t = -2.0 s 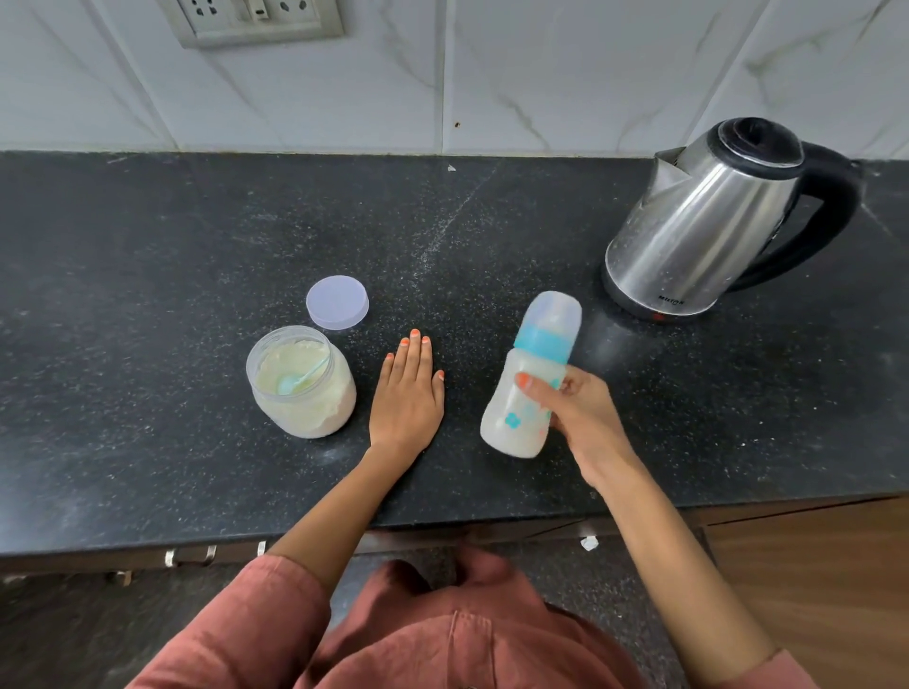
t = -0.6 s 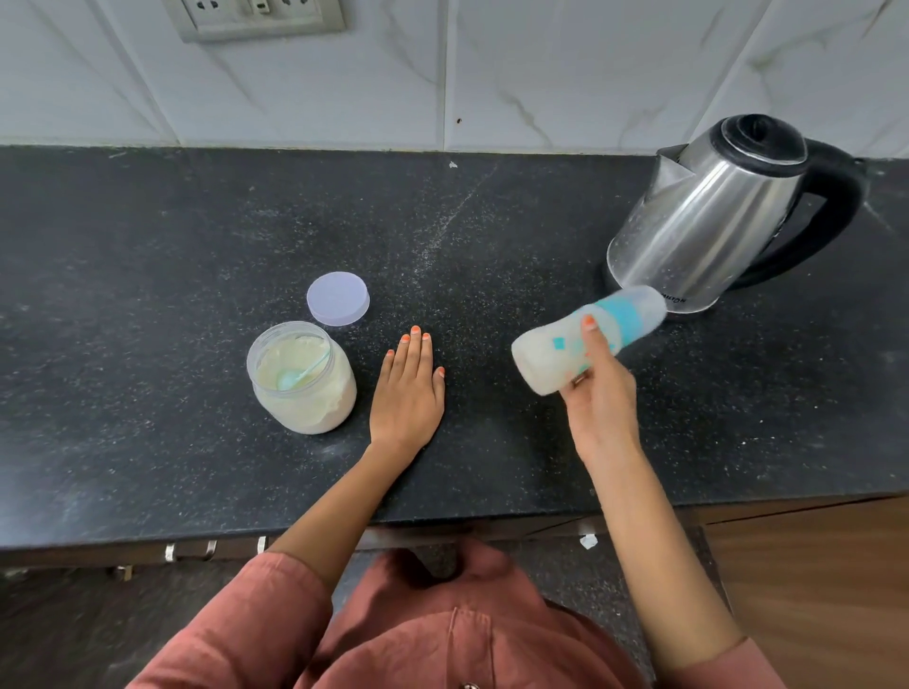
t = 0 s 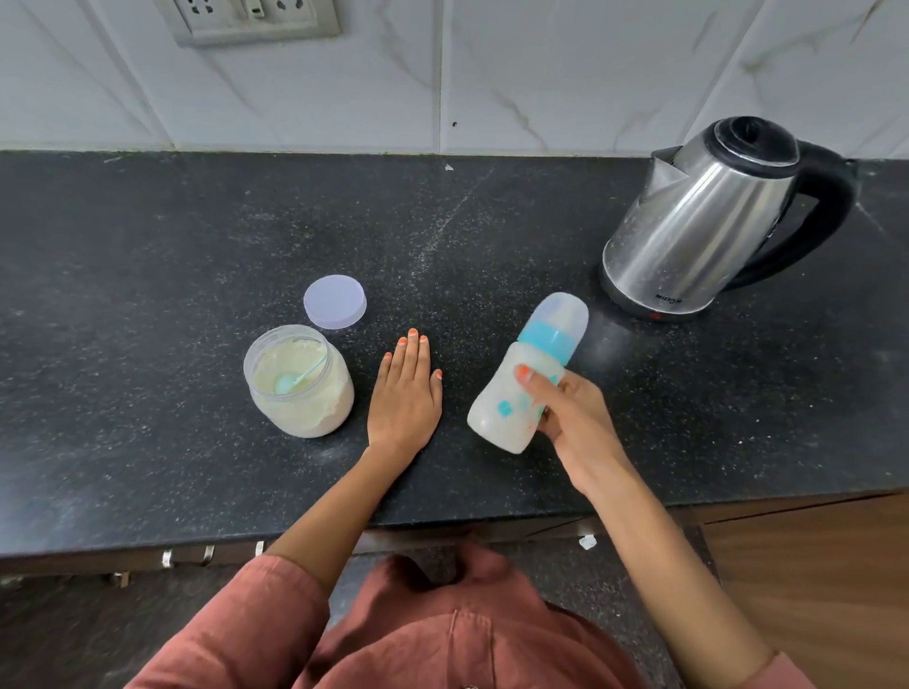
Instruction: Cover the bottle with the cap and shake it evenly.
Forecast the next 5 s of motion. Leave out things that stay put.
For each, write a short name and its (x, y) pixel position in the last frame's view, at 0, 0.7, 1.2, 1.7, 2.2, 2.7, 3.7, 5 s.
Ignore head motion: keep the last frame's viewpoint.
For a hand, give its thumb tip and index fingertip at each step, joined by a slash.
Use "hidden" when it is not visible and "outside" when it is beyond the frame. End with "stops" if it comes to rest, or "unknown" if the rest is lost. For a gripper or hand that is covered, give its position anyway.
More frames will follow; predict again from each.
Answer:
baby bottle with blue collar and clear cap: (528, 374) (560, 346) (518, 375) (550, 351) (595, 332) (542, 362) (576, 344) (557, 354)
right hand: (516, 368)/(517, 354) (546, 333)/(548, 321) (504, 377)/(504, 362) (539, 345)/(543, 330) (582, 320)/(589, 312) (527, 355)/(528, 342) (566, 332)/(569, 322) (541, 344)/(545, 332)

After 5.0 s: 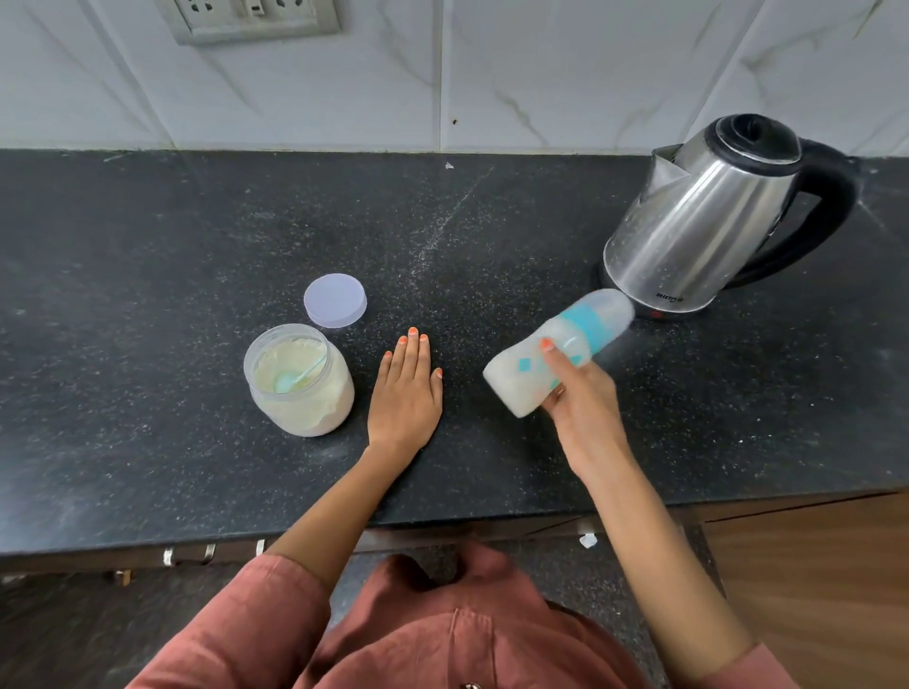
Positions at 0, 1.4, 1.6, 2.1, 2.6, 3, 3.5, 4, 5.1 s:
baby bottle with blue collar and clear cap: (557, 352) (545, 353) (547, 353) (521, 380) (552, 353) (563, 342) (571, 342) (516, 371) (551, 352)
right hand: (542, 342)/(545, 331) (535, 343)/(539, 331) (533, 343)/(536, 332) (509, 374)/(511, 363) (547, 340)/(547, 332) (559, 330)/(562, 322) (567, 327)/(564, 322) (507, 364)/(505, 350) (548, 338)/(546, 329)

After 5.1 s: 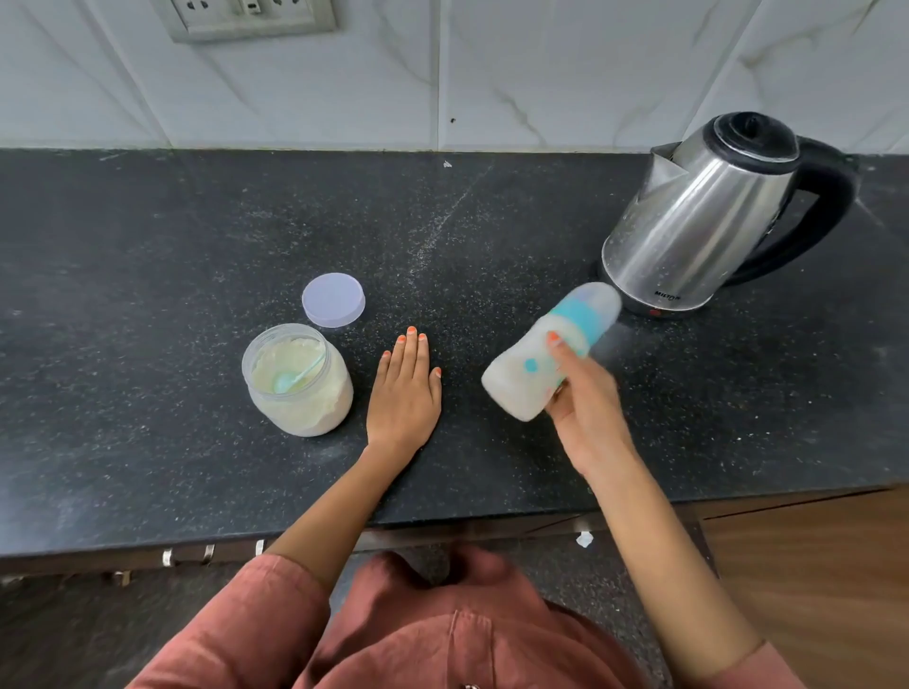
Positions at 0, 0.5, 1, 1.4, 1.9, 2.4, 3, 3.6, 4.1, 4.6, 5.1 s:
baby bottle with blue collar and clear cap: (550, 351) (524, 371) (553, 348) (560, 336) (545, 349) (508, 377) (582, 337) (550, 366) (566, 342) (550, 374) (561, 357)
right hand: (547, 337)/(545, 327) (518, 363)/(515, 350) (552, 333)/(551, 325) (559, 320)/(560, 313) (539, 337)/(536, 327) (498, 372)/(499, 359) (578, 322)/(583, 315) (579, 328)/(521, 330) (551, 329)/(555, 322) (542, 344)/(539, 349) (546, 343)/(543, 337)

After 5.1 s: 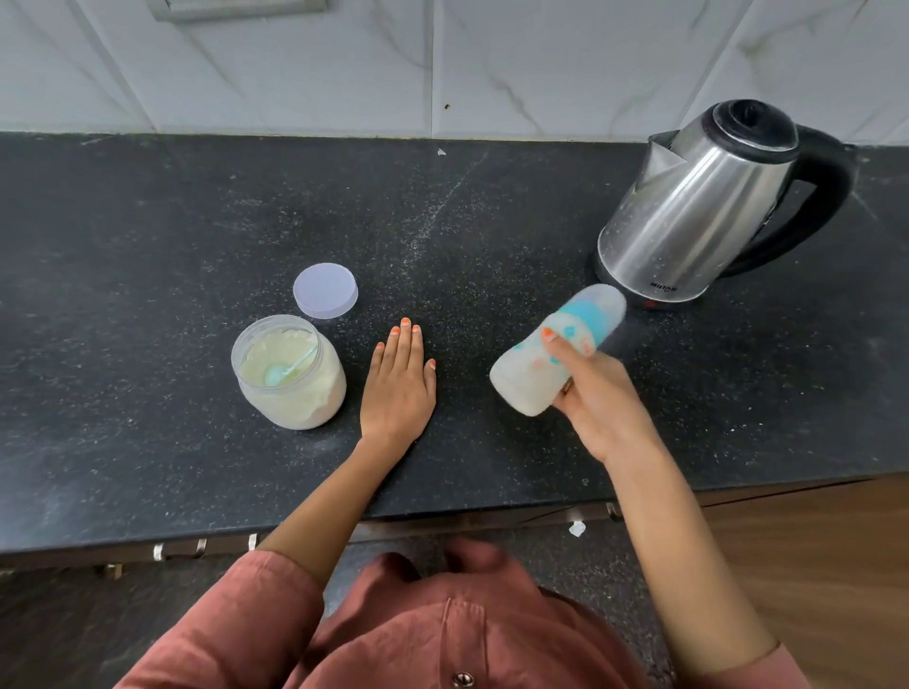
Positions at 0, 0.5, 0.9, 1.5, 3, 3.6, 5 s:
baby bottle with blue collar and clear cap: (557, 349) (546, 355) (584, 328) (543, 350) (572, 333) (543, 353) (524, 365)
right hand: (542, 335)/(539, 329) (522, 355)/(539, 336) (577, 331)/(574, 298) (538, 353)/(528, 321) (589, 320)/(558, 297) (553, 346)/(523, 320) (500, 375)/(518, 344)

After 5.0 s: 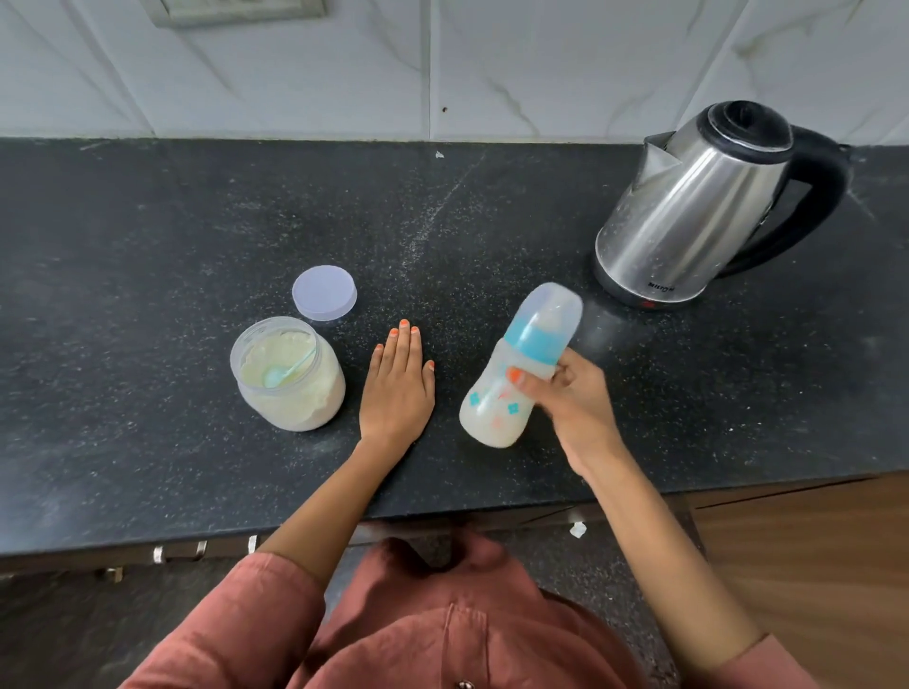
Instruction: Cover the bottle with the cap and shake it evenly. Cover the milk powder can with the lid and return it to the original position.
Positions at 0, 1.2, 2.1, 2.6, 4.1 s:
baby bottle with blue collar and clear cap: (521, 365) (528, 302) (513, 219) (510, 225) (452, 230)
left hand: (425, 360)/(409, 323) (426, 360)/(410, 323) (424, 353)/(408, 344) (428, 351)/(408, 341) (291, 392)/(240, 309)
right hand: (497, 375)/(515, 345) (513, 305)/(530, 284) (500, 246)/(506, 212) (501, 250)/(505, 216) (309, 312)/(321, 270)

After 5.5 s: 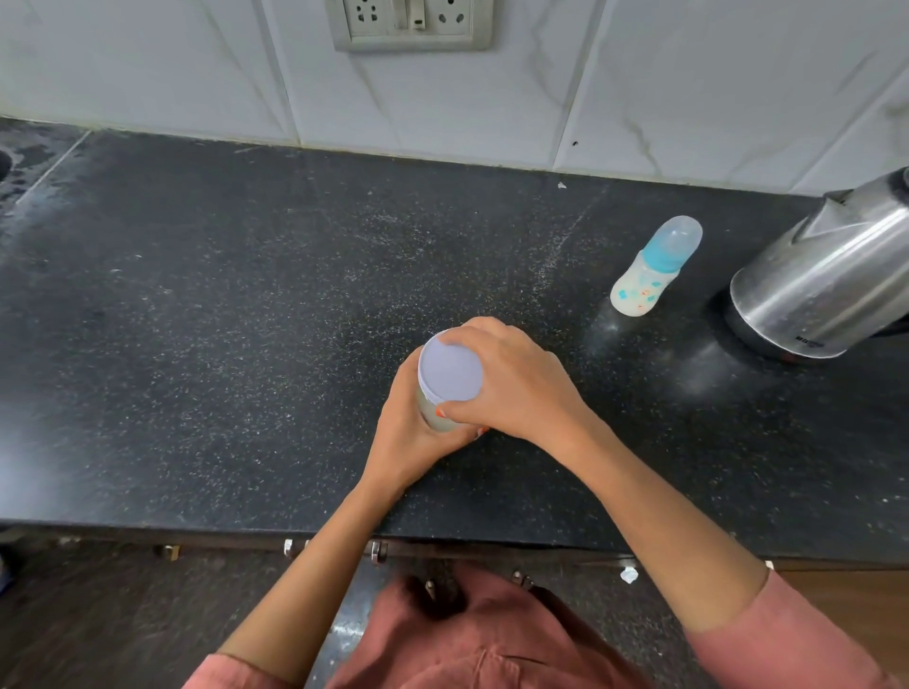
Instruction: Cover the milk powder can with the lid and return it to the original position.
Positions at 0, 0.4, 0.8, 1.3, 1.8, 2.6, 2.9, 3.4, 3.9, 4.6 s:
round lavender lid: (453, 367) (459, 367) (456, 368) (455, 371) (454, 369) (456, 370) (461, 367) (468, 335) (478, 246) (480, 233)
clear milk powder jar: (453, 391) (455, 390) (454, 391) (454, 394) (455, 394) (456, 392) (458, 390) (461, 361) (472, 278) (473, 266)
left hand: (487, 425)/(448, 345) (491, 427)/(445, 345) (492, 427)/(451, 348) (490, 426)/(451, 349) (489, 427)/(448, 346) (492, 426)/(445, 346) (477, 449)/(437, 347) (473, 411)/(446, 328) (483, 313)/(459, 249) (483, 297)/(460, 239)
right hand: (439, 399)/(439, 329) (456, 410)/(468, 327) (461, 400)/(409, 339) (470, 417)/(397, 343) (432, 399)/(433, 340) (448, 416)/(421, 330) (482, 455)/(482, 340) (465, 421)/(480, 334) (482, 317)/(493, 252) (491, 304)/(500, 256)

